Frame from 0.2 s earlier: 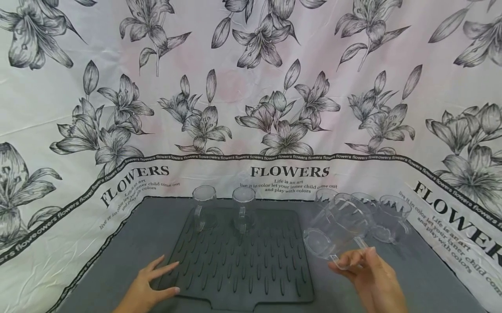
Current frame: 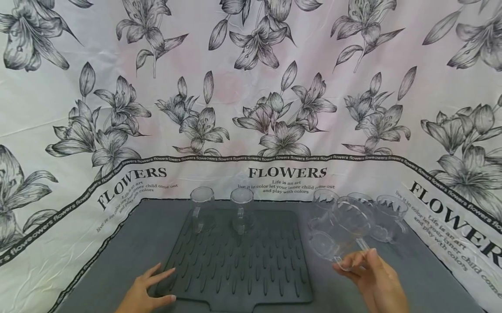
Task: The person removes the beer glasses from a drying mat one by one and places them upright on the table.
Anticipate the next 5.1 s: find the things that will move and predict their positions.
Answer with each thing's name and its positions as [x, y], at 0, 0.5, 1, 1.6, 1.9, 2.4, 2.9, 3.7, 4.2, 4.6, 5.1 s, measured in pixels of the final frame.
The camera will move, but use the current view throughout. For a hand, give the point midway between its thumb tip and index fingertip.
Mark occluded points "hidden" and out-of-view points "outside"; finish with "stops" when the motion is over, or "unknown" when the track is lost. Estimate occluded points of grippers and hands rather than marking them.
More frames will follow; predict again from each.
clear beer mug with handle: [340, 230] [342, 233] [339, 237] [336, 243] [337, 246] [336, 249] [338, 249] [334, 246] stops
right hand: [366, 257] [368, 260] [366, 262] [360, 265] [356, 266] [351, 268] [349, 267] [380, 254] [367, 242] [326, 222] [287, 209]

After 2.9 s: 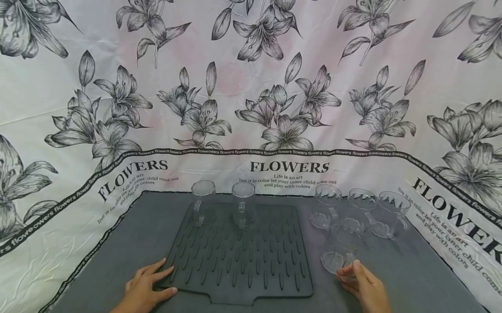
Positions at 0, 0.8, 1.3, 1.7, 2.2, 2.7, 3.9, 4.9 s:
clear beer mug with handle: [243, 203] [243, 203] [243, 203] [243, 203] [243, 203] [243, 203] [243, 203] [264, 209]
right hand: [350, 263] [382, 251] [371, 239] [330, 218] [290, 204] [265, 203] [242, 212] [263, 226]

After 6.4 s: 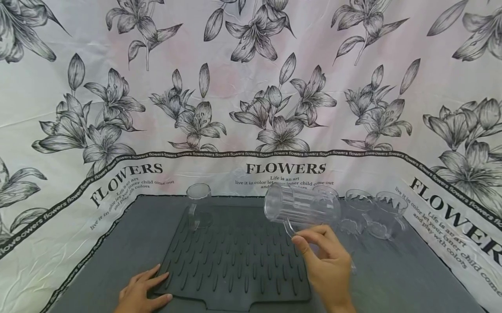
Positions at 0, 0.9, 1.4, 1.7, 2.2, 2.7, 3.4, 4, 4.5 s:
clear beer mug with handle: [304, 207] [296, 212] [276, 220] [266, 223] [259, 219] [268, 227] [259, 232] [309, 219] [352, 212]
left hand: [177, 282] [184, 261] [229, 223] [242, 222] [238, 224] [251, 237] [246, 241] [201, 250] [183, 267]
right hand: [298, 237] [287, 248] [273, 259] [268, 264] [291, 238] [295, 240] [289, 260] [338, 254] [376, 250]

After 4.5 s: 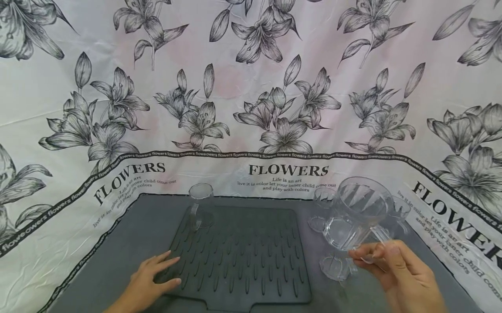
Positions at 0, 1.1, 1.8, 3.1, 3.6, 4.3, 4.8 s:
clear beer mug with handle: [357, 214] [391, 223] [380, 247] [378, 256] stops
left hand: [185, 266] [180, 275] stops
right hand: [381, 253] [420, 258] [407, 273] [397, 273] [433, 272] [386, 253] [326, 232]

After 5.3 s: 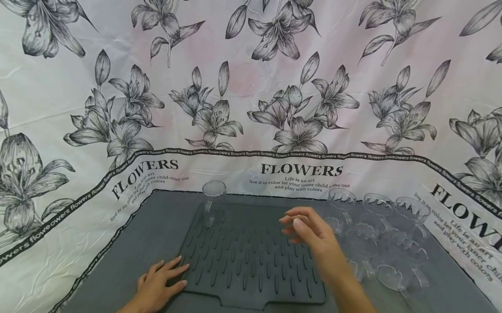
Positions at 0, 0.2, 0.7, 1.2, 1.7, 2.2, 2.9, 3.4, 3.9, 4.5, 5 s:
clear beer mug with handle: [215, 203] [215, 203] [215, 203] [215, 203] [215, 203] [215, 203] [214, 202] [220, 206] [232, 208] [255, 215] [277, 220]
right hand: [295, 217] [279, 214] [250, 209] [232, 210] [222, 212] [215, 214] [208, 215] [218, 219] [231, 225] [254, 234] [276, 242]

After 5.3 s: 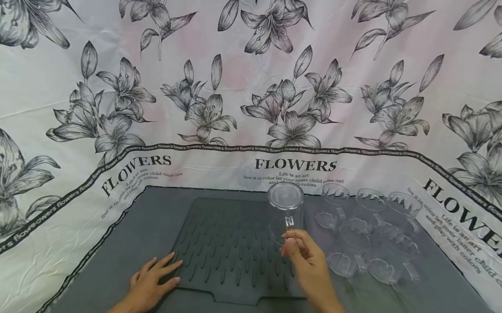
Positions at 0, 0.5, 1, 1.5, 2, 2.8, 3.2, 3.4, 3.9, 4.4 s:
clear beer mug with handle: [285, 214] [306, 206] [311, 209] [311, 211] [302, 213] [279, 221] [270, 220] [263, 215] [275, 222] [271, 227]
left hand: [187, 269] [188, 270] [188, 270] [192, 263] [226, 225] [256, 214] [248, 214] [242, 211] [258, 228] [262, 236]
right hand: [288, 237] [307, 231] [305, 236] [302, 240] [294, 247] [278, 258] [293, 247] [308, 234] [310, 236] [298, 244]

